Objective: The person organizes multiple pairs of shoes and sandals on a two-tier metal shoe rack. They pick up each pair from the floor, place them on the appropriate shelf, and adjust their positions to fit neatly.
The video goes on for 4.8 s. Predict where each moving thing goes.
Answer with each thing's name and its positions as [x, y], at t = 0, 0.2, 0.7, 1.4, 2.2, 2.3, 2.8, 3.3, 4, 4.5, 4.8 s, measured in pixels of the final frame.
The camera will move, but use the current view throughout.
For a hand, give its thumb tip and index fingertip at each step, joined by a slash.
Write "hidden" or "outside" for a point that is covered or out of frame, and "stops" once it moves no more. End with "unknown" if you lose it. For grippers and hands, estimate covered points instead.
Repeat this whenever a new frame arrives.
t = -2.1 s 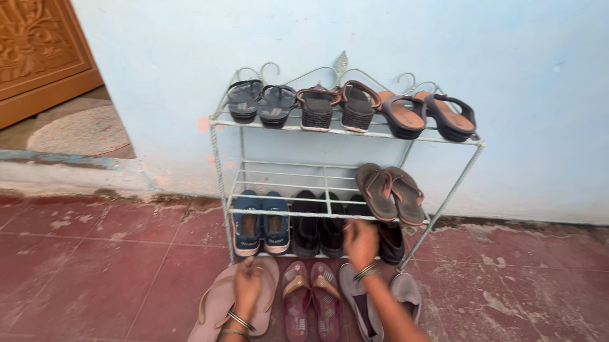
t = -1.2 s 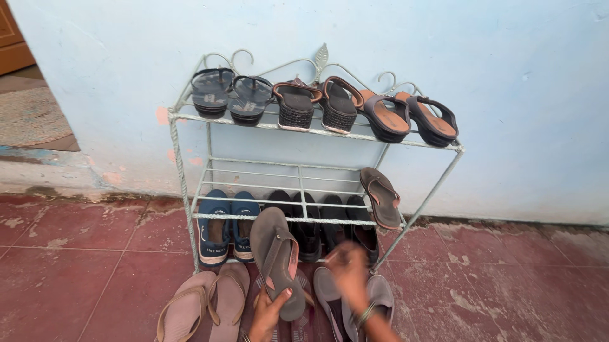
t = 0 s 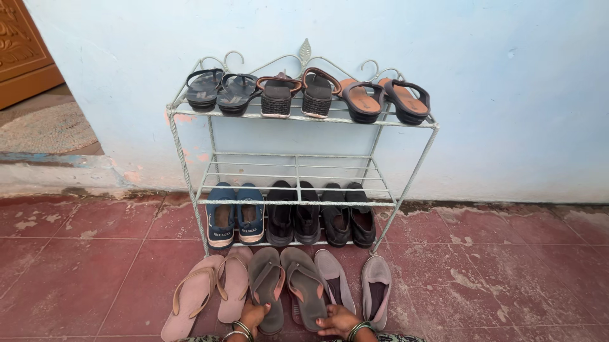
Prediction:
grey-brown flip-flop: [266, 288] [263, 285] [269, 284] [268, 260] stops
grey-brown flip-flop: [304, 287] [302, 286] [302, 283] [296, 255] stops
tan sandal with grey straps: [360, 100] [360, 100] [360, 100] [360, 100] [356, 141] [354, 144] [355, 155] [317, 205] [296, 246] [304, 232] [324, 190]
tan sandal with grey straps: [404, 100] [404, 100] [404, 100] [404, 100] [404, 100] [404, 100] [397, 94] [360, 193] [330, 246] [339, 231] [365, 188]
left hand: [271, 301]/[256, 294] [265, 301]/[245, 284] [259, 292]/[252, 278] [295, 215]/[282, 193] [349, 164]/[349, 163] [348, 169]/[349, 168] [343, 177]/[343, 178] [310, 238]/[305, 229] [293, 281]/[282, 268] [302, 270]/[293, 259] [324, 220]/[321, 215]
right hand: [313, 318]/[314, 312] [313, 320]/[319, 301] [311, 314]/[316, 293] [361, 178]/[378, 161] [381, 163]/[385, 149] [414, 118]/[419, 116] [410, 117]/[404, 124] [361, 238]/[359, 235] [333, 284]/[329, 284] [350, 268]/[344, 265] [380, 217]/[375, 219]

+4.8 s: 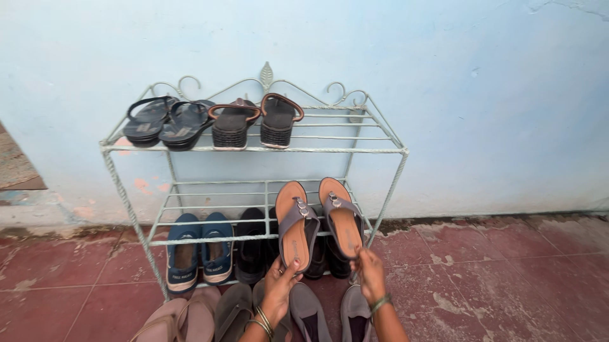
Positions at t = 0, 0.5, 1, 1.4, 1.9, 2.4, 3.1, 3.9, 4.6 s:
tan sandal with grey straps: [296, 225] [307, 217] [315, 207] [315, 206] [312, 212] stops
tan sandal with grey straps: [342, 218] [346, 204] stops
black wedge sandal with maroon strap: [279, 120] [279, 120] [279, 120] [279, 120] [279, 120] [278, 116] [302, 150] [284, 208] [280, 206]
left hand: [297, 260]/[294, 252] [310, 247]/[307, 241] [323, 225]/[318, 227] [320, 227]/[312, 228] [282, 163]/[265, 125] [291, 162]/[280, 124] [305, 210]/[299, 197] [289, 239]/[287, 221] [283, 237]/[285, 220]
right hand: [359, 248]/[353, 251] [363, 221]/[362, 227] [363, 222]/[362, 228] [362, 225]/[361, 231] [299, 160]/[305, 141] [295, 130]/[289, 131] [314, 188]/[316, 190] [295, 232]/[298, 227] [290, 260]/[303, 229]

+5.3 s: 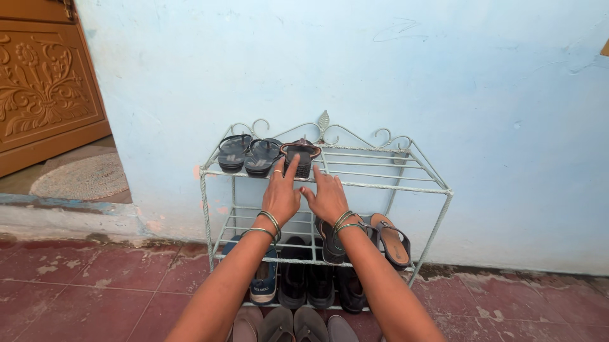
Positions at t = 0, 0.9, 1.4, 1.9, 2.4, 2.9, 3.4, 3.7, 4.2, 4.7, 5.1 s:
black wedge sandal with maroon strap: [300, 158] [297, 155] [301, 216] [302, 237] [300, 229] [293, 230] stops
navy patterned flip-flop: [263, 156] [263, 156] [263, 156] [263, 156] [263, 156] [263, 156] [262, 152] [260, 159] [259, 187] [264, 238] [273, 230]
left hand: [296, 190]/[295, 154] [305, 204]/[297, 192] [298, 267]/[291, 257] [299, 272]/[293, 262] [300, 250]/[294, 240] [262, 202]/[257, 184] [259, 186]/[260, 173] [269, 202]/[261, 189] [260, 234]/[245, 215] [263, 273]/[256, 258] [267, 251]/[263, 244]
right hand: [303, 190]/[313, 167] [307, 191]/[312, 176] [304, 263]/[310, 247] [307, 268]/[308, 263] [299, 285]/[316, 253] [291, 212]/[292, 197] [274, 196]/[281, 168] [273, 199]/[280, 180] [274, 232]/[271, 225] [274, 274]/[271, 271] [282, 258]/[281, 251]

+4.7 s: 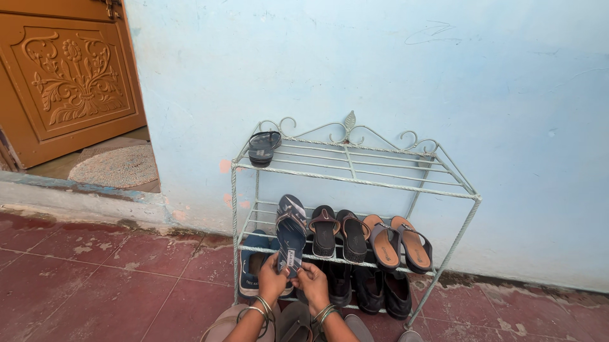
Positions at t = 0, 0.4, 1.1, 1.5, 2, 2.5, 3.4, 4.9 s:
black wedge sandal with maroon strap: [324, 231] [324, 231] [324, 231] [324, 231] [324, 231] [324, 231] [324, 231] [314, 222]
navy patterned flip-flop: [263, 147] [263, 147] [269, 150] [267, 152] [259, 217] [265, 224] [257, 220] [258, 220]
left hand: [288, 267]/[281, 252] [292, 246]/[287, 239] [276, 168]/[266, 153] [271, 184]/[264, 175] [265, 271]/[257, 266] [266, 253]/[261, 244] [257, 246]/[254, 239] [288, 277]/[289, 249]
right hand: [299, 269]/[296, 266] [307, 254]/[306, 247] [284, 191]/[285, 166] [279, 188]/[283, 169] [263, 270]/[272, 245] [287, 277]/[293, 256] [294, 285]/[303, 254] [309, 243]/[323, 229]

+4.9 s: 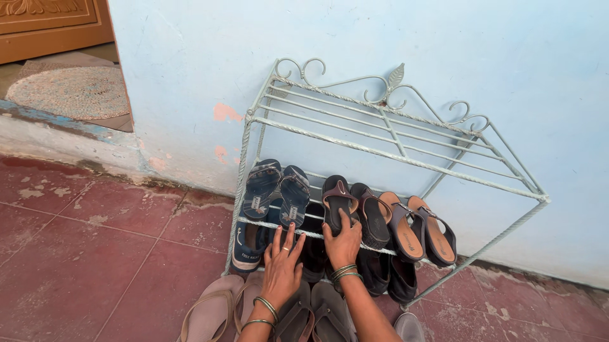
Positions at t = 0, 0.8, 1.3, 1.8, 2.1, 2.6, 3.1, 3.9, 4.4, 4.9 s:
black wedge sandal with maroon strap: [371, 216] [368, 211] [367, 211] [362, 208] [362, 207] [359, 203] [361, 207] [361, 207] [358, 206] [358, 202]
black wedge sandal with maroon strap: [337, 202] [327, 204] [327, 204] [327, 204] [327, 204] [327, 204] [327, 196] [324, 196] [327, 200] [327, 200]
left hand: [298, 264]/[303, 233] [314, 275]/[324, 245] [319, 279]/[329, 247] [319, 278]/[327, 247] [319, 280]/[328, 249] [329, 274]/[338, 241] [325, 266]/[329, 235] [327, 267]/[335, 248] [328, 269]/[336, 250] [328, 252]/[335, 240]
right hand: [325, 224]/[342, 209] [360, 231]/[381, 219] [353, 232]/[373, 217] [347, 229]/[366, 214] [347, 231]/[366, 213] [342, 208]/[337, 198] [312, 195]/[341, 186] [323, 190]/[328, 181] [347, 201]/[385, 197] [354, 199]/[364, 198]

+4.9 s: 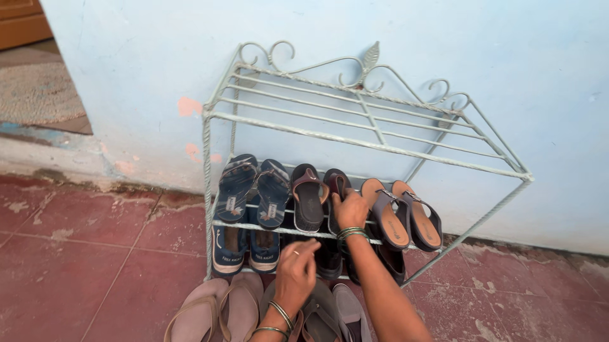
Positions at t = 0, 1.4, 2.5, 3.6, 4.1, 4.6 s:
tan sandal with grey straps: [417, 215] [417, 215] [417, 215] [417, 215] [416, 210] [403, 214]
black wedge sandal with maroon strap: [339, 197] [347, 192] [341, 193] [349, 206] stops
left hand: [310, 254]/[316, 241] [318, 189]/[305, 181] [317, 191]/[302, 178] [333, 195]/[318, 174] stops
right hand: [334, 194]/[346, 192] [336, 198]/[347, 190] [332, 197]/[344, 187] [374, 231]/[388, 212] [413, 219]/[428, 208] [402, 230]/[411, 222]

